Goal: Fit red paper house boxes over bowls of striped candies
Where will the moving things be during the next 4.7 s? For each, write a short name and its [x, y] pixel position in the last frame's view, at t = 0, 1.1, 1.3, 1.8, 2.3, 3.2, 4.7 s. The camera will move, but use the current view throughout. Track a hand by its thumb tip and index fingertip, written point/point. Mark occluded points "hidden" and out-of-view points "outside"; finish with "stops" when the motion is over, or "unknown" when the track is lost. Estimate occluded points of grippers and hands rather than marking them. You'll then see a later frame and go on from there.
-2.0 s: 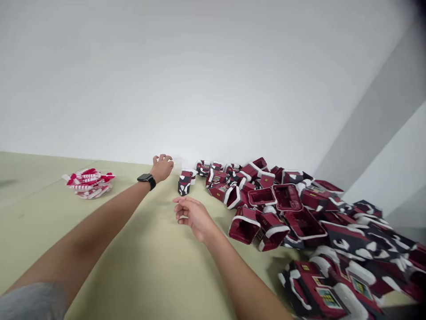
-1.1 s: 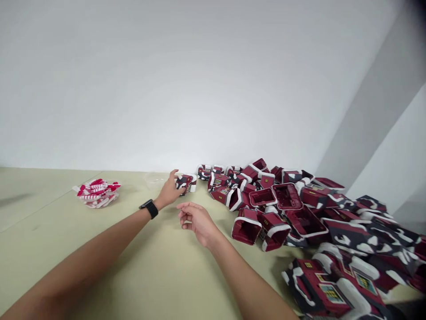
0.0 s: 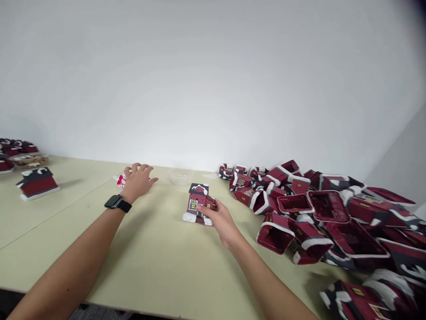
red miniature house with snowy dark roof: [199, 205] [212, 199] [208, 200] [209, 199] [211, 198] [208, 198] [203, 203]
small red-and-white striped piece: hidden [194, 196] [198, 200] [199, 202] stops
left hand: [156, 176]/[154, 170] [196, 187]/[198, 188] [200, 193]/[198, 192] [202, 197]/[197, 198] [202, 196]/[201, 201] [201, 196]/[201, 198] [205, 195]/[207, 195]
right hand: [198, 205]/[200, 200] [208, 198]/[220, 196] [201, 203]/[216, 197] [203, 203]/[218, 195] [206, 201]/[218, 195] [203, 205]/[214, 196] [202, 202]/[208, 198]

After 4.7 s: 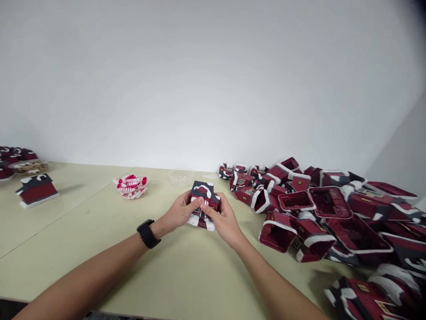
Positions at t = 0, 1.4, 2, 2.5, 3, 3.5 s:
small red-and-white striped piece: [202, 202] [197, 210] hidden hidden hidden hidden
left hand: [205, 196]/[207, 195] [205, 213]/[205, 204] [199, 200]/[199, 190] [201, 201]/[201, 190] stops

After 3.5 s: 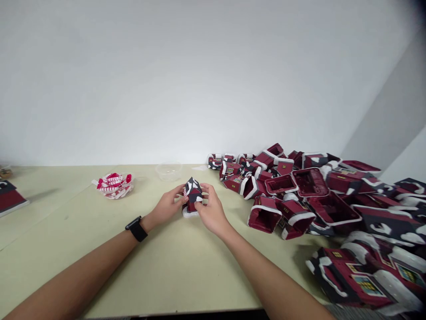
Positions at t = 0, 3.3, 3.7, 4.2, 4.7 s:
clear bowl of red-and-white striped pieces: [115, 186] [115, 186] [115, 186] [119, 186] [132, 185]
left hand: [189, 196]/[189, 185] [150, 179]/[148, 171] [95, 169]/[87, 172] [113, 176]/[108, 176] [130, 177]/[126, 174]

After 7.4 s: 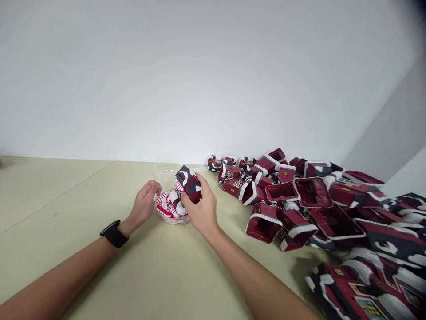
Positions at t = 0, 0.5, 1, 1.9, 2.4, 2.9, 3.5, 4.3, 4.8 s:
red miniature house with snowy dark roof: [187, 188] [174, 194] [175, 192] [183, 190] [182, 191] [181, 191] [184, 183] [113, 178] [83, 184]
small red-and-white striped piece: [179, 186] [169, 193] [171, 190] [176, 187] [177, 187] [176, 187] [175, 181] hidden hidden
left hand: [156, 181]/[159, 194] [156, 180]/[163, 191] [157, 181]/[163, 193] [158, 170]/[145, 185] [163, 177]/[151, 194] [167, 179]/[151, 197] [165, 185]/[161, 168] [128, 182]/[113, 172] [87, 183]/[64, 174]
right hand: [184, 192]/[193, 173] [180, 198]/[186, 171] [180, 196]/[184, 178] [184, 193]/[189, 177] [184, 194]/[189, 177] [184, 193]/[189, 178] [182, 190]/[193, 176] [176, 202]/[174, 188] [184, 195]/[181, 185]

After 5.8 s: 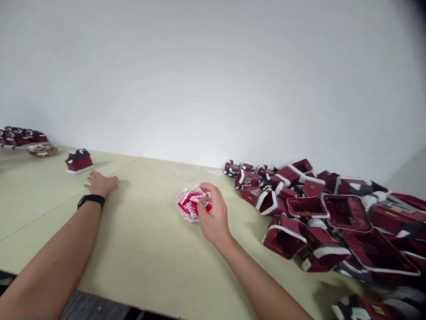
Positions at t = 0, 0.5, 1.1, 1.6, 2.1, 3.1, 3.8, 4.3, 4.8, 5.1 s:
red miniature house with snowy dark roof: [251, 194] [251, 194] [251, 194] [251, 194] [251, 192] [240, 194] [239, 191] [237, 189] [232, 188] [231, 189]
left hand: [118, 179]/[93, 171] [121, 176]/[95, 165] [152, 160]/[153, 166] [167, 172]/[157, 181] [165, 172]/[160, 178] [166, 173]/[160, 180] [167, 174]/[162, 180] [168, 177]/[161, 183] stops
right hand: [203, 202]/[200, 187] [203, 203]/[200, 187] [203, 202]/[199, 188] [217, 194]/[217, 177] [238, 198]/[240, 185] [222, 193]/[216, 184] [225, 200]/[230, 182] [225, 203]/[227, 186] [221, 203]/[222, 189] [219, 204]/[220, 190]

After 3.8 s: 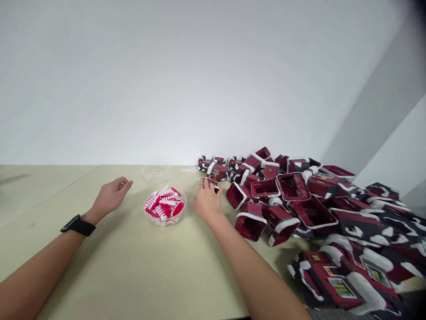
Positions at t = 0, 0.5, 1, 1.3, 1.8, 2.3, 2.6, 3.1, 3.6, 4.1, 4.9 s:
red miniature house with snowy dark roof: [210, 186] [207, 185] [203, 185] [202, 185] [201, 185] [200, 185] [200, 185] [198, 188] [198, 192] stops
left hand: [132, 182]/[127, 190] [133, 184]/[126, 193] [134, 186]/[127, 194] [135, 186]/[128, 195] [138, 188]/[129, 197] [143, 189]/[131, 200] [142, 191]/[132, 201] [144, 192]/[136, 202] [145, 189]/[138, 197] [154, 195]/[149, 204] [155, 192]/[148, 200]
right hand: [198, 197]/[201, 179] [198, 200]/[198, 184] [193, 202]/[194, 188] [191, 203]/[193, 189] [191, 204]/[192, 190] [189, 205]/[191, 193] [193, 206]/[192, 195] [195, 200]/[192, 202] [136, 242]/[122, 223] [119, 278]/[98, 236] [138, 236]/[126, 225]

